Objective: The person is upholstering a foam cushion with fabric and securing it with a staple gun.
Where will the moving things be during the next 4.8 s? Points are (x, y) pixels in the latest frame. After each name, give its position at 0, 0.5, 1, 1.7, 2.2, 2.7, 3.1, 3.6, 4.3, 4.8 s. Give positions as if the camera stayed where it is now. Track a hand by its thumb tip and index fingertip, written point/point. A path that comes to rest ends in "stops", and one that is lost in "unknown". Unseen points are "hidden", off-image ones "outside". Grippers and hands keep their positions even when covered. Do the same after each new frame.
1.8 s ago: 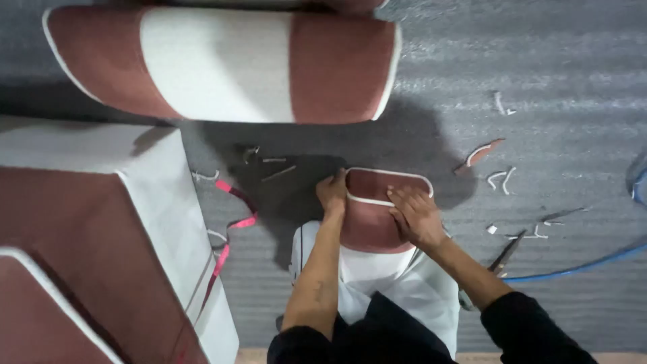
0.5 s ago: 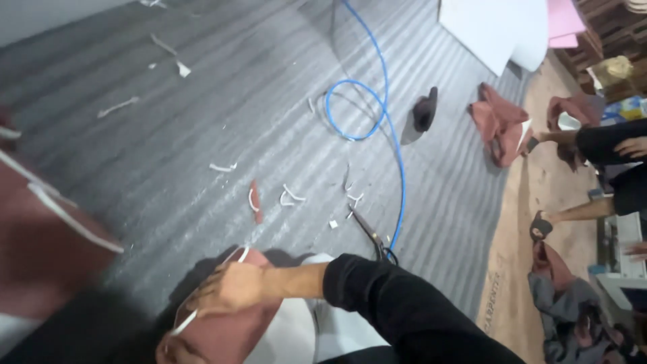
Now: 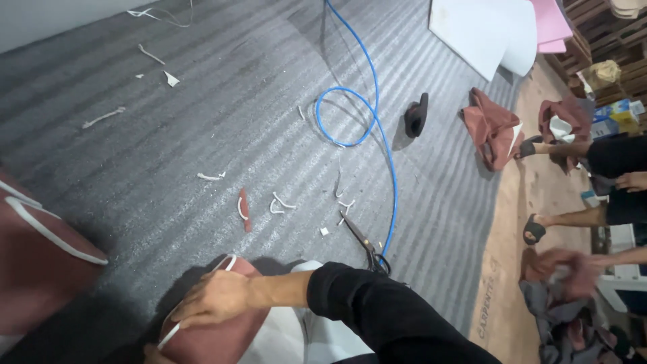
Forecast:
red and white bolster cushion: (238, 322) (232, 309) (252, 277) (253, 283) (248, 285) (225, 282) (203, 294) (202, 289) (208, 293) (233, 270)
yellow pneumatic staple gun: hidden (386, 269) (386, 269) (386, 269) (386, 269) (344, 234) (313, 207) outside outside (308, 204)
left hand: (240, 238)/(244, 233) (246, 226)/(251, 223) (186, 280)/(188, 278) (172, 272)/(182, 277) (166, 268)/(175, 271) (134, 274)/(148, 276) (109, 278)/(125, 284) (118, 269)/(126, 268) (112, 279)/(131, 275) (172, 292)/(190, 294)
right hand: (191, 333)/(177, 321) (162, 333)/(168, 323) (198, 314)/(173, 288) (217, 346)/(193, 322) (308, 252)/(302, 235) (364, 284)/(359, 271) (323, 212)/(318, 202) outside/(68, 344) (152, 327)/(134, 297) (307, 210)/(312, 187)

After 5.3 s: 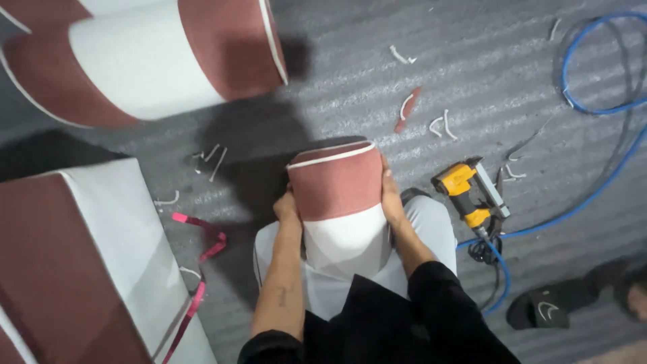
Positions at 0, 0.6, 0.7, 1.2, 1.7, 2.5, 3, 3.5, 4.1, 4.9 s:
red and white bolster cushion: (341, 209) (348, 200) (344, 199) (348, 203) (353, 185) (329, 185) (334, 183) (348, 178) (327, 182) (363, 258)
yellow pneumatic staple gun: (471, 196) (471, 196) (471, 196) (471, 196) (454, 176) (194, 236) (192, 208) (208, 205) (244, 239) (478, 354)
left hand: (292, 180)/(300, 195) (301, 175)/(299, 178) (301, 177)/(298, 178) (304, 177)/(301, 173) (289, 152)/(300, 163) (280, 144)/(286, 144) (280, 133)/(293, 141) (302, 125)/(291, 122) (276, 136)/(289, 139) (357, 254)/(318, 237)
right hand: (389, 170)/(378, 156) (306, 209)/(300, 184) (305, 210)/(298, 187) (362, 207)/(367, 183) (448, 169)/(462, 158) (226, 224)/(225, 204) (223, 189)/(248, 173) (236, 193)/(253, 181) (284, 231)/(286, 195) (485, 325)/(494, 321)

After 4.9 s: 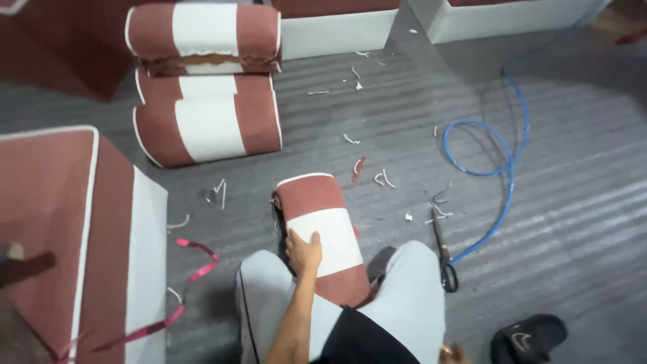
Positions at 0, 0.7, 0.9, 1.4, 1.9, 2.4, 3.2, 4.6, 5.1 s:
red and white bolster cushion: (322, 239) (339, 243) (336, 249) (344, 254) (324, 267) (328, 254) (330, 267) (329, 262) (329, 275)
left hand: (317, 231)/(287, 226) (338, 223)/(312, 206) (348, 221)/(337, 206) (314, 241)/(276, 243) (325, 228)/(297, 211) (333, 234)/(304, 214) (334, 209)/(318, 199) (348, 198)/(342, 196) (291, 215)/(296, 225)
right hand: (450, 334)/(458, 331) (343, 265)/(343, 275) (306, 304)/(301, 304) (352, 228)/(373, 225) (363, 240)/(354, 251) (353, 231)/(351, 245) (346, 255)/(349, 256) (343, 237)/(346, 238) (350, 235)/(350, 249)

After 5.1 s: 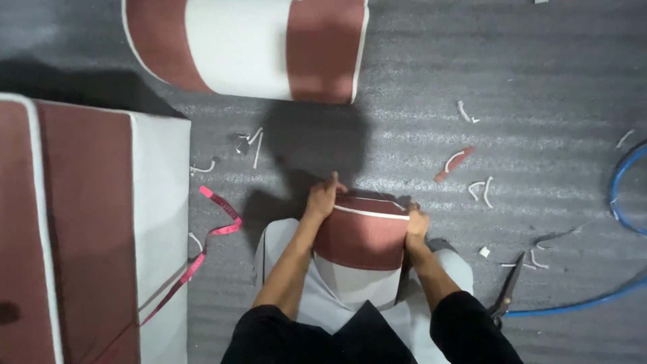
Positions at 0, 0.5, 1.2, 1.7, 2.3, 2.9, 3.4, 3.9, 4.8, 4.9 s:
red and white bolster cushion: (362, 251) (359, 250) (359, 243) (361, 235) (369, 237) (368, 240) (379, 238) (378, 239) (353, 236) (352, 230)
yellow pneumatic staple gun: hidden hidden hidden outside outside outside (440, 241) (465, 231) (495, 214) (495, 214)
left hand: (336, 178)/(342, 186) (410, 213)/(401, 209) (413, 216)/(414, 201) (413, 210)/(408, 201) (415, 200)/(408, 193) (413, 202)/(405, 198) (420, 203)/(416, 199) (421, 200)/(420, 180) (314, 197)/(320, 205) (318, 204)/(317, 201)
right hand: (412, 201)/(406, 214) (402, 202)/(408, 203) (404, 196)/(393, 202) (395, 201)/(391, 195) (411, 356)/outside outside/(474, 363) (440, 224)/(431, 228) (455, 214)/(448, 219) (399, 217)/(397, 218) (396, 219)/(396, 215)

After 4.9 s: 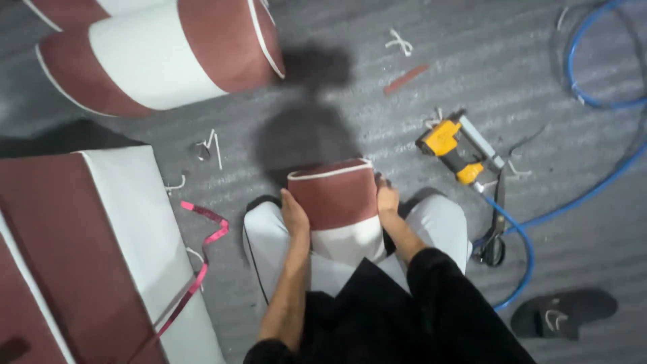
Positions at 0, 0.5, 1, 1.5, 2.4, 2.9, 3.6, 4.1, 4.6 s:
red and white bolster cushion: (337, 212) (343, 202) (331, 211) (331, 206) (337, 192) (339, 196) (341, 203) (338, 209) (334, 203)
yellow pneumatic staple gun: (458, 149) (458, 149) (458, 149) (458, 149) (407, 215) (398, 214) (453, 124) stops
left hand: (287, 197)/(291, 196) (351, 220)/(326, 196) (378, 204)/(360, 175) (375, 192)/(360, 165) (376, 189)/(363, 161) (377, 192)/(364, 164) (308, 179)/(291, 170) (298, 180)/(294, 176) (377, 173)/(354, 148)
right hand: (379, 189)/(379, 185) (375, 174)/(380, 169) (356, 179)/(365, 164) (398, 167)/(397, 166) (412, 201)/(405, 208) (408, 199)/(401, 209) (392, 160)/(393, 161) (378, 159)/(370, 173) (365, 156)/(366, 161)

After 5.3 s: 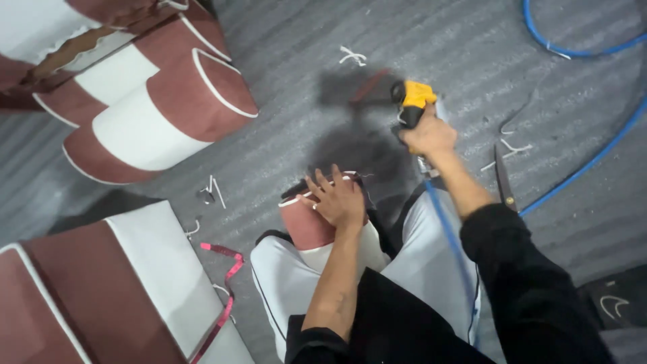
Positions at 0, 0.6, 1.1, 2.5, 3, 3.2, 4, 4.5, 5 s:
red and white bolster cushion: (329, 224) (328, 219) (332, 216) (334, 192) (345, 227) (344, 225) (332, 249) (336, 234) (330, 205)
yellow pneumatic staple gun: (420, 119) (393, 203) (389, 196) hidden hidden hidden hidden hidden (512, 347)
left hand: (354, 181)/(334, 165) (360, 177)/(337, 159) (347, 176)/(337, 159) (366, 189)/(339, 161) (352, 218)/(318, 198) (311, 216)/(315, 220) (286, 260)/(264, 250) (311, 277)/(274, 272) (319, 236)/(315, 223)
right hand: (406, 135)/(427, 112) (408, 200)/(393, 202) (407, 191)/(389, 194) unknown

